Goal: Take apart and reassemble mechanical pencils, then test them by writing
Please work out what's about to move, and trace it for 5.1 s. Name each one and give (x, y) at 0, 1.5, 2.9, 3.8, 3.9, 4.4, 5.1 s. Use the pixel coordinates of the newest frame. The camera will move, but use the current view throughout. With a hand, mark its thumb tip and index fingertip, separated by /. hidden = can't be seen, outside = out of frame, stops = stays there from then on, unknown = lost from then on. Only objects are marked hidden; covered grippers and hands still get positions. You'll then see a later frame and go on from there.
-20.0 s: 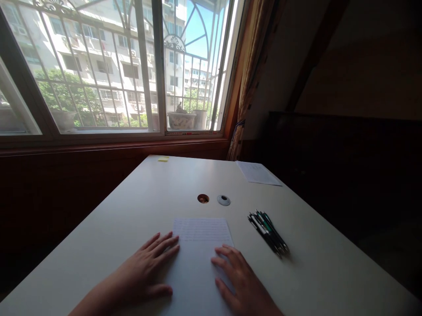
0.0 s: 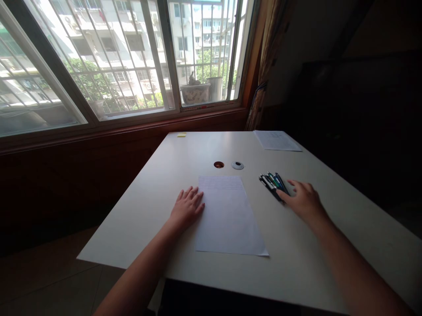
bunch of mechanical pencils: (275, 186) (264, 183) (176, 191) (181, 191) (183, 192) (184, 192) (181, 189)
left hand: (204, 205)/(204, 193) (203, 203)/(204, 193) (185, 176)/(181, 173) (190, 184)/(185, 175) (190, 187)/(184, 177) (185, 200)/(181, 183) (184, 194)/(184, 182)
right hand: (280, 191)/(289, 181) (268, 194)/(270, 189) (221, 213)/(217, 206) (256, 197)/(248, 198) stops

